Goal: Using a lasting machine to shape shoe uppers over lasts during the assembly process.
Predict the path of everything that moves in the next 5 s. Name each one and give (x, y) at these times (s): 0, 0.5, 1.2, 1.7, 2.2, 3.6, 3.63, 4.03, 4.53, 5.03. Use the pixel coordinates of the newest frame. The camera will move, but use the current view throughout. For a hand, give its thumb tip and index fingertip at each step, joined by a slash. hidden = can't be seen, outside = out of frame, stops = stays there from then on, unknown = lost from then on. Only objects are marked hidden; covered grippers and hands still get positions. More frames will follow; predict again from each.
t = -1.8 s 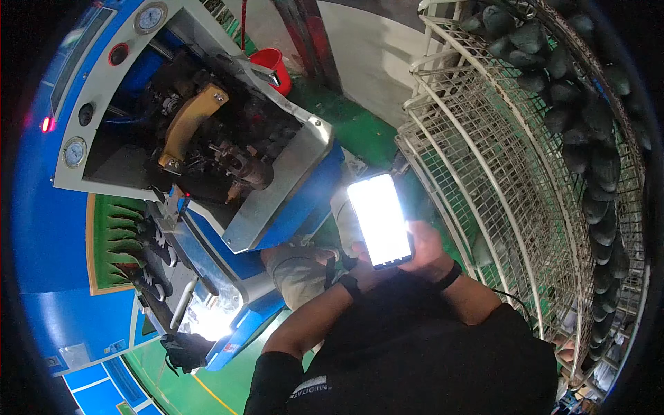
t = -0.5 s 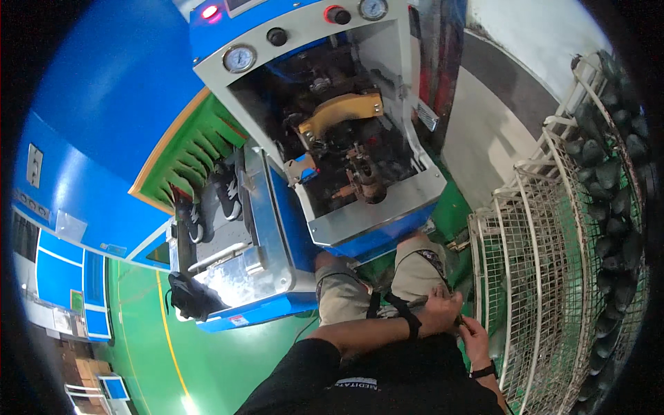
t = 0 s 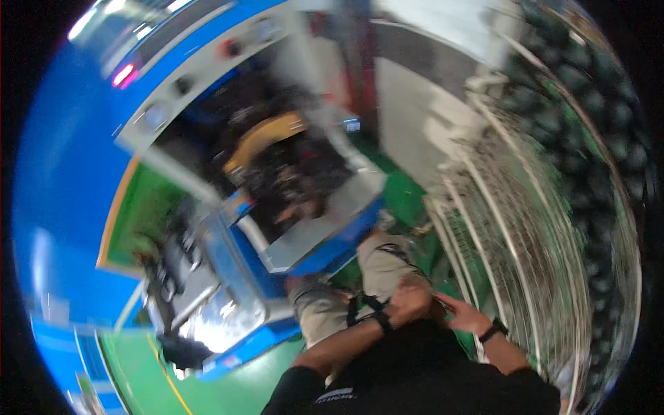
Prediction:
black sneaker with white stripes: (189, 247) (189, 247) (189, 247) (189, 247) (185, 233) (321, 178) (318, 173) (300, 161) (293, 152) (368, 234)
green shoe last: hidden hidden hidden hidden hidden (281, 185) (277, 180) (282, 180) (288, 180) (294, 179)
left hand: (419, 302)/(420, 292) (416, 296)/(417, 286) (417, 300)/(420, 288) (201, 269)/(204, 269) (197, 237)/(190, 248) (316, 270)/(321, 281) (318, 271)/(323, 284) (354, 285)/(355, 286) (347, 276)/(348, 281) (309, 262)/(346, 261)
right hand: (438, 320)/(436, 294) (433, 322)/(431, 294) (427, 297)/(422, 291) (411, 275)/(409, 268) (396, 262)/(400, 255) (325, 181)/(307, 127) (316, 177)/(298, 124) (283, 170)/(269, 131) (290, 159)/(262, 117) (391, 267)/(366, 248)

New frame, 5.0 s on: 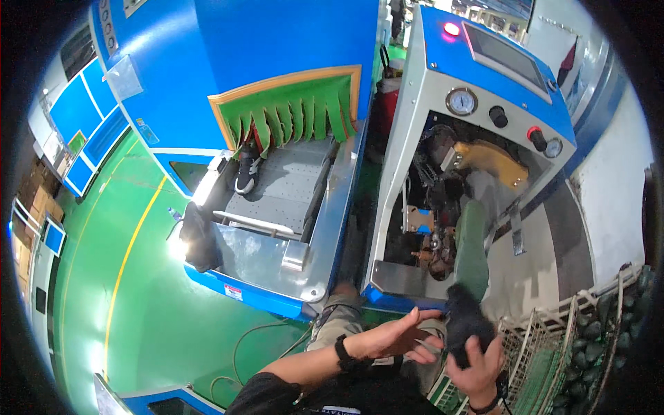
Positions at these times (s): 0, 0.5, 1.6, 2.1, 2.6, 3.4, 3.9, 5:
black sneaker with white stripes: (467, 327) (384, 329) (425, 381) (325, 311) (232, 222) (241, 239) stops
black sneaker with white stripes: (247, 169) (247, 169) (247, 169) (247, 169) (247, 169) (253, 146) (416, 320) (479, 240)
green shoe last: (472, 249) (467, 244) hidden outside hidden hidden hidden hidden
left hand: (422, 308)/(441, 331) (383, 326)/(368, 323) (412, 366)/(410, 359) (301, 274)/(307, 268) (234, 260)/(220, 258) (252, 161)/(247, 140) (399, 351)/(386, 289) (434, 274)/(436, 282)
right hand: (455, 359)/(463, 336) (471, 249)/(461, 238) unknown

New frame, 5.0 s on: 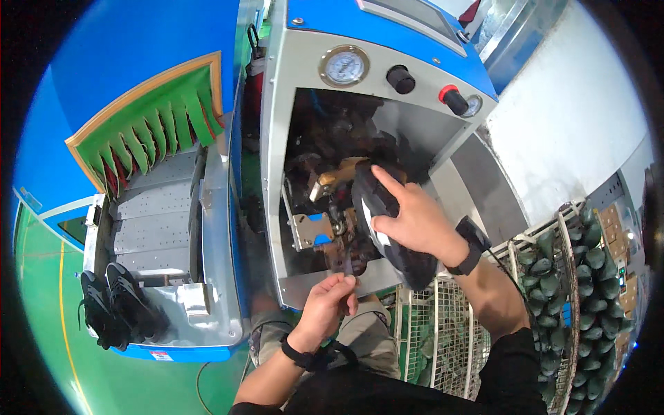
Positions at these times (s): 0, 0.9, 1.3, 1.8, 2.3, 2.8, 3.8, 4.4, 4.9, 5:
black sneaker with white stripes: (135, 301) (135, 301) (135, 301) hidden hidden hidden outside hidden hidden hidden
black sneaker with white stripes: (392, 226) (414, 295) (357, 350) (361, 363) (373, 357) (324, 363) outside hidden hidden hidden
green shoe last: hidden (387, 225) (387, 238) (488, 337) outside hidden hidden hidden hidden hidden
left hand: (350, 277)/(356, 285) (364, 308)/(374, 313) (353, 350)/(357, 344) (358, 369)/(355, 363) (377, 356)/(371, 347) (290, 376)/(288, 352) outside unknown
right hand: (379, 226)/(374, 173) (405, 326)/(434, 304) (406, 284)/(388, 259) (468, 379)/(497, 354) outside (528, 410)/(541, 407) (327, 333)/(321, 327) (342, 327)/(337, 318) (391, 324)/(396, 312) (392, 333)/(395, 325)

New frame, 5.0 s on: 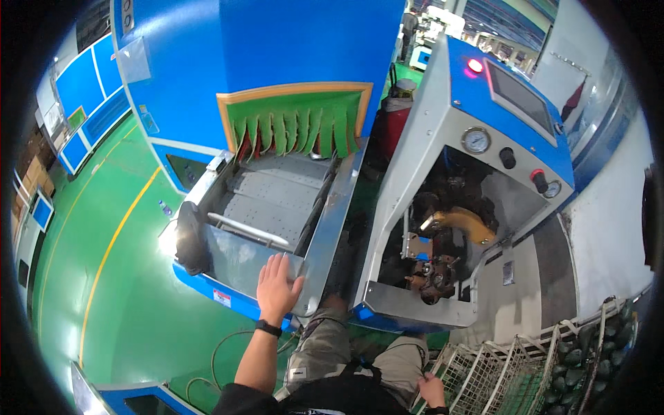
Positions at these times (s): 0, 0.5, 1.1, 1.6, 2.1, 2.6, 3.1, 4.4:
right hand: (424, 377)/(429, 372) (409, 354)/(416, 358) unknown

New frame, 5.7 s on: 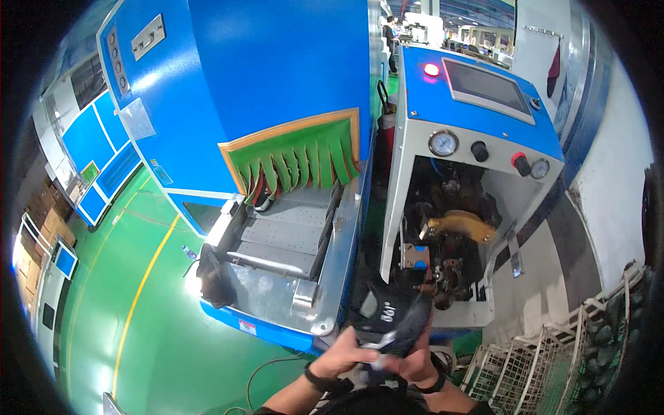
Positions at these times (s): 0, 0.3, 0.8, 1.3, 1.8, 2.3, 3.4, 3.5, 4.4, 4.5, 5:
black sneaker with white stripes: (392, 322) (439, 338) (488, 290) (479, 260) (485, 250) (486, 346) (431, 400) (427, 399) (290, 286) (248, 279) (252, 281)
black sneaker with white stripes: (262, 200) (262, 200) (262, 200) (262, 200) (262, 200) (262, 200) (262, 200) (262, 200) (262, 200) (262, 200) (256, 215)
green shoe last: (368, 304) hidden hidden hidden hidden (473, 269) (521, 410) (527, 414) hidden hidden hidden
left hand: (379, 348)/(385, 325) (411, 340)/(400, 339) (410, 336)/(401, 344) (413, 362)/(407, 364) (423, 358)/(415, 359) (433, 328)/(460, 339) (411, 403)/(408, 385) (410, 406)/(407, 385) (254, 299)/(247, 281) (232, 306)/(226, 302) (262, 211)/(253, 209)
right hand: (388, 358)/(425, 299) (421, 363)/(465, 324) (486, 293)/(505, 246) (463, 247)/(474, 211) (471, 248)/(487, 204) (471, 380)/(490, 354) outside outside (548, 345)/(547, 342) (524, 352)/(524, 349) (448, 360)/(448, 357)

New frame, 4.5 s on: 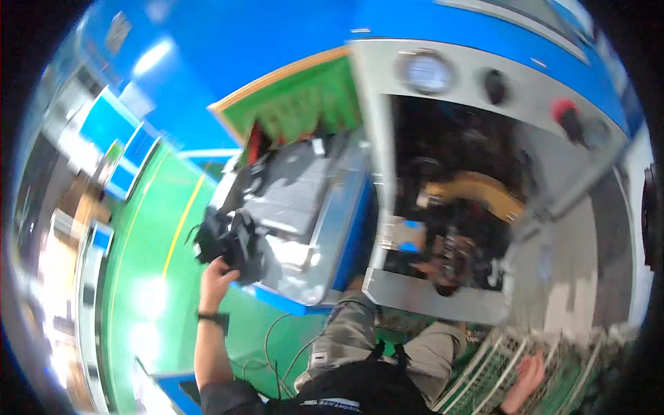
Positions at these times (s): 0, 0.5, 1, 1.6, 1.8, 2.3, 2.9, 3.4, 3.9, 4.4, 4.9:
black sneaker with white stripes: (255, 178) (261, 179) (248, 158) (375, 344) (407, 375) (495, 296) (490, 252) (492, 274) (409, 376) (397, 370) (434, 364)
green shoe last: hidden hidden hidden (337, 334) (381, 346) (461, 262) (463, 237) (464, 220) (464, 220) (509, 342) (541, 403)
left hand: (233, 273)/(229, 269) (269, 170)/(262, 169) (254, 174)/(240, 165) (363, 370)/(365, 311) (377, 377)/(394, 346) (412, 329)/(406, 339) (427, 292)/(430, 299) (432, 319)/(433, 328) (404, 351)/(411, 369) (387, 367)/(384, 352) (400, 371)/(398, 353)
right hand: (534, 358)/(536, 352) (451, 347)/(454, 343) (452, 350)/(459, 340) (380, 358)/(413, 290) (423, 358)/(426, 333) (491, 289)/(534, 230) (484, 238)/(502, 187) (488, 272)/(525, 230) (462, 362)/(486, 323) (483, 377)/(521, 351) (546, 394)/(545, 398)

